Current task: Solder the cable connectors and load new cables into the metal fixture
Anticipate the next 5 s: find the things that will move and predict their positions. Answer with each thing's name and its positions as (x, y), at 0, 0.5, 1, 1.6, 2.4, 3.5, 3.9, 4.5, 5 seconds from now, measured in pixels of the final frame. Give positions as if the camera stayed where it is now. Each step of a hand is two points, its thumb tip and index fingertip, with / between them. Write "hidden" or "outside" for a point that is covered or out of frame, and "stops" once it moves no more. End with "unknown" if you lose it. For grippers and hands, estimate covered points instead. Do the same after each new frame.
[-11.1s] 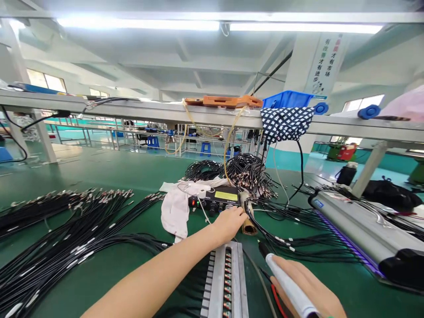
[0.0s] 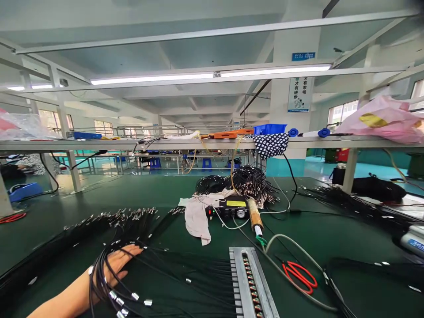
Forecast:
slotted metal fixture lid: (251, 283) (245, 246) (241, 216) (239, 223) (242, 221) (241, 225) stops
bunch of black cables with metal connectors: hidden hidden (195, 270) (212, 290) (203, 277) (207, 285) (210, 291) (215, 298) (208, 314)

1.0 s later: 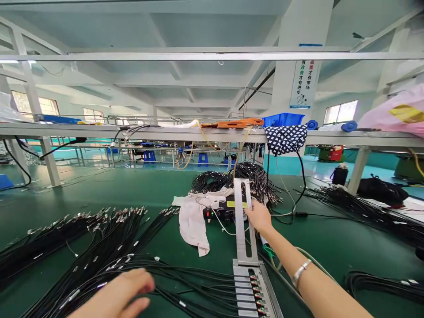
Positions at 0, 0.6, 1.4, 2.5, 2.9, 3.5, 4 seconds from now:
slotted metal fixture lid: (244, 221) (242, 229) (247, 228) (246, 233) (245, 229) (246, 231) (247, 233)
bunch of black cables with metal connectors: (189, 290) (210, 313) (199, 298) (204, 310) (208, 317) outside outside
right hand: (245, 207)/(248, 209) (252, 242)/(247, 242) (268, 263)/(255, 253) (267, 266)/(255, 256) (268, 269)/(256, 258) stops

